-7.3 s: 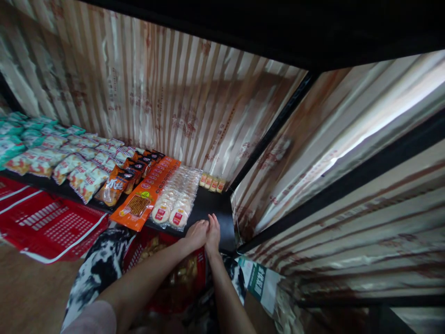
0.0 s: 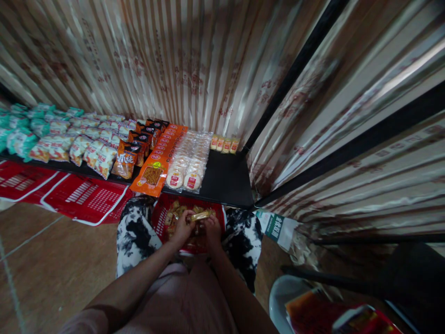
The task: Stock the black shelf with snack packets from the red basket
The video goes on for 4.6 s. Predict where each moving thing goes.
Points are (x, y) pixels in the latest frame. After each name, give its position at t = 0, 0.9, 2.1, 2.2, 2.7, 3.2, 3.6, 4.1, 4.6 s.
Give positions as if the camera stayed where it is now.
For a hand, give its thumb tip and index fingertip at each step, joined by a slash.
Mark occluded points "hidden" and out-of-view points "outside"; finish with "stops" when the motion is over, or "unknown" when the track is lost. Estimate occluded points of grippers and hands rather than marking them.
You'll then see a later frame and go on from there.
small yellow snack packet with red label: (201, 215) (202, 216) (205, 218) (206, 217) (213, 209) (221, 196) (225, 184) (230, 172) (233, 160)
left hand: (193, 224)/(195, 216) (193, 224)/(200, 217) (196, 216)/(203, 212) (197, 215)/(204, 209) (204, 208)/(209, 207) (215, 196)/(217, 193) (218, 189)/(222, 182) (226, 177)/(228, 172) (231, 165)/(233, 162)
right hand: (203, 219)/(206, 215) (208, 216)/(205, 218) (209, 220)/(209, 215) (208, 220)/(209, 214) (213, 214)/(215, 206) (221, 198)/(223, 192) (226, 187)/(228, 182) (230, 178)/(232, 171) (234, 166)/(236, 161)

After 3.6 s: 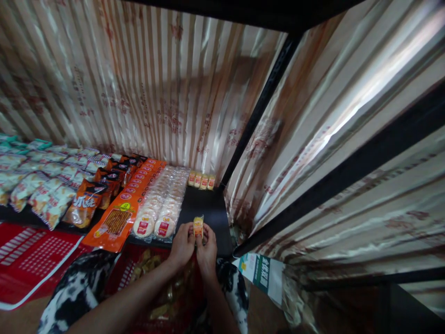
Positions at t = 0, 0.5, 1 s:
small yellow snack packet with red label: (198, 228) (205, 212) (208, 198)
left hand: (191, 236)/(195, 226) (200, 219)/(203, 212) (206, 204)/(208, 200)
right hand: (199, 233)/(202, 225) (205, 219)/(207, 211) (209, 205)/(212, 198)

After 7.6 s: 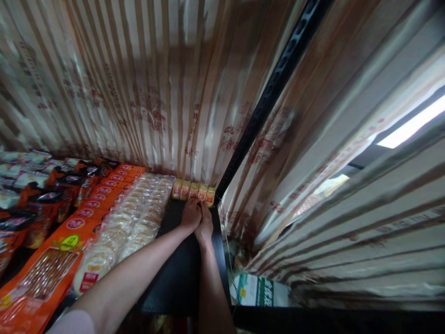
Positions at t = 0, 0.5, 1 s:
left hand: (197, 208)/(205, 204) (199, 207)/(206, 206) (198, 220)/(203, 220)
right hand: (199, 214)/(200, 202) (202, 213)/(203, 203) (201, 225)/(199, 214)

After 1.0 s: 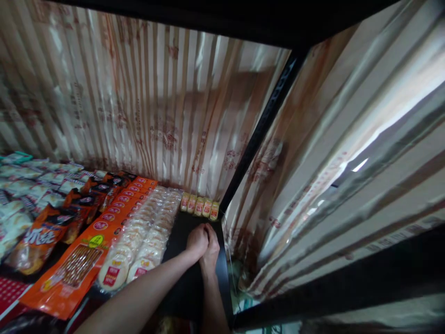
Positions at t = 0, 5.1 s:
left hand: (204, 230)/(207, 231) outside

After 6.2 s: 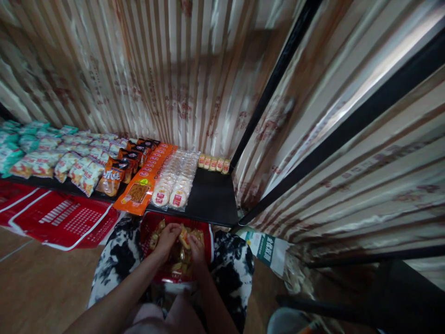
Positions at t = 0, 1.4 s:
small yellow snack packet with red label: (185, 238) (203, 196)
left hand: (183, 229)/(180, 228) (199, 201)/(200, 194)
right hand: (187, 235)/(183, 235) (205, 198)/(203, 197)

